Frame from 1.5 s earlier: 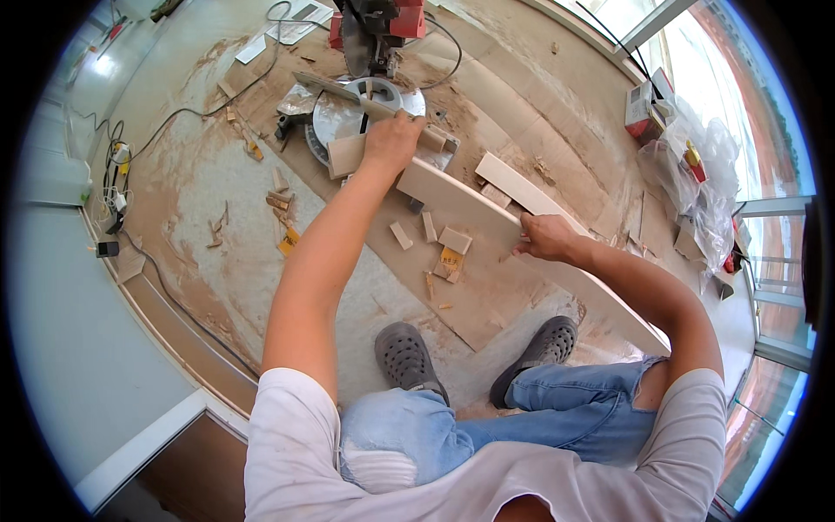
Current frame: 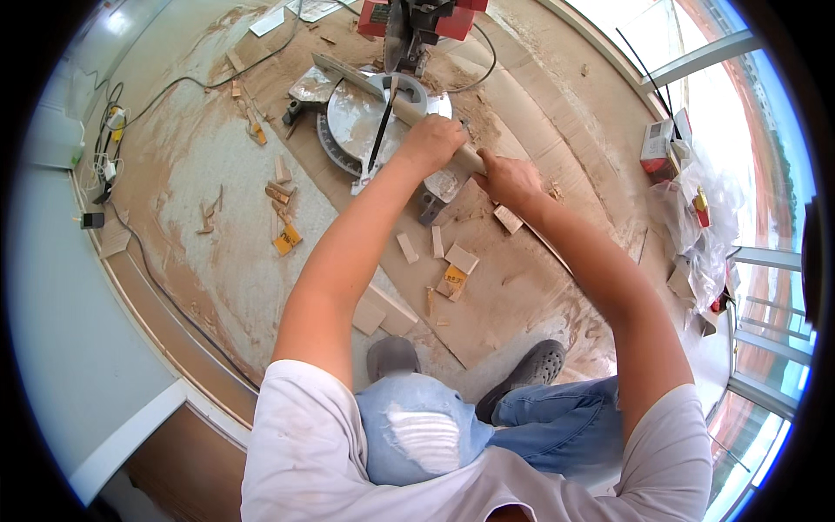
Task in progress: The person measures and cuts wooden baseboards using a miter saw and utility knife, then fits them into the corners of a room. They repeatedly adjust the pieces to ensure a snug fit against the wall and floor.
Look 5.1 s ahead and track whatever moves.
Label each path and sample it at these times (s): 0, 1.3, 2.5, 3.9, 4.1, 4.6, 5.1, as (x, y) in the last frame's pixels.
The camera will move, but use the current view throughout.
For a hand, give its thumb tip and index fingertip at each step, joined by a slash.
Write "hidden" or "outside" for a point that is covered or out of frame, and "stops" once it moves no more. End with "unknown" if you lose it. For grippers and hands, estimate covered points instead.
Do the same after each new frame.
long beige wooden baseboard: (555, 215) (460, 158) (456, 160) (444, 151) (449, 150) (453, 146) (460, 150)
red miter saw: (395, 81) (394, 90) (395, 94) (417, 79) (413, 78) (401, 85) (402, 88)
left hand: (452, 145)/(456, 141) (375, 208)/(350, 183) (326, 201)/(321, 183) outside outside outside outside
right hand: (476, 178)/(489, 164) (466, 167)/(474, 155) (462, 169)/(472, 159) (458, 158)/(462, 160) (458, 160)/(465, 156) (455, 160)/(468, 155) (460, 164)/(473, 155)

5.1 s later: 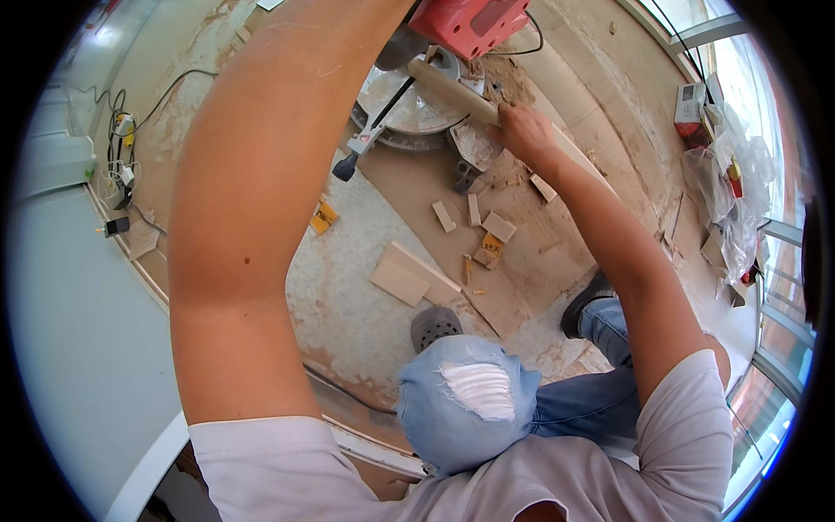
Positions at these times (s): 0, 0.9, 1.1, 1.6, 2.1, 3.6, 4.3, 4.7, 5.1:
long beige wooden baseboard: (491, 114) (488, 113) (480, 114) (596, 217) (555, 217) (424, 144) (359, 126) (342, 90) (317, 59)
red miter saw: (431, 63) (424, 66) (422, 68) (439, 45) (450, 43) (444, 39) (418, 40) (421, 35) (436, 34)
left hand: outside (432, 87)/(435, 43) (407, 116)/(407, 76) outside outside unknown
right hand: (493, 130)/(505, 121) (493, 128)/(505, 122) (490, 130)/(501, 124) (524, 160)/(535, 147) (600, 270)/(610, 248) (616, 224)/(619, 223) outside outside outside

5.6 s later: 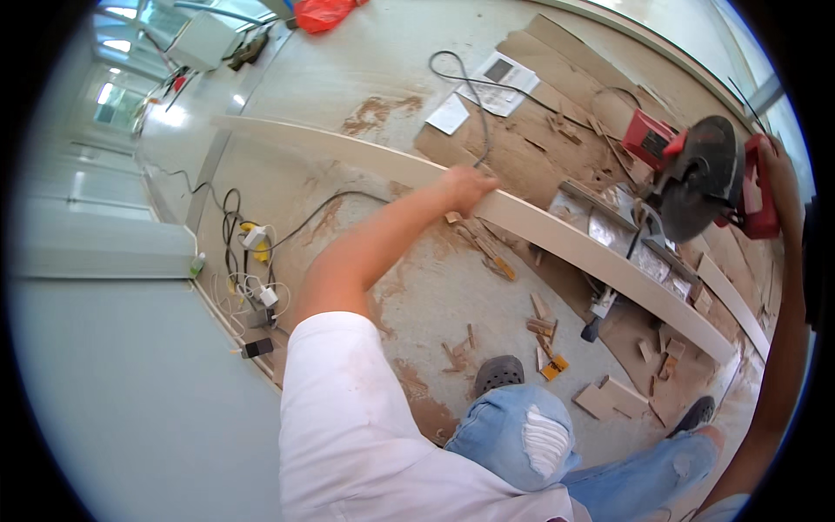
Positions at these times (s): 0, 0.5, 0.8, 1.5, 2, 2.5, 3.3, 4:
long beige wooden baseboard: (483, 200) (495, 199) (483, 180) (481, 163) (493, 166) (497, 174) (476, 158) (488, 193)
red miter saw: (655, 206) (656, 227) (656, 224) (647, 220) (650, 224) (650, 220) (665, 211) (650, 207)
left hand: (465, 215)/(489, 185) (478, 219)/(493, 179) (467, 188)/(477, 171) (507, 180)/(515, 168) (569, 203)/(583, 190) (578, 213)/(583, 205) (589, 218)/(585, 199) (586, 227)/(576, 207)
right hand: (761, 137)/(756, 133) (755, 141)/(752, 144) (749, 142)/(744, 147) (741, 146)/(739, 142) (745, 148)/(742, 147) (737, 118)/(735, 123) (733, 110)/(734, 117) (705, 79)/(701, 78)

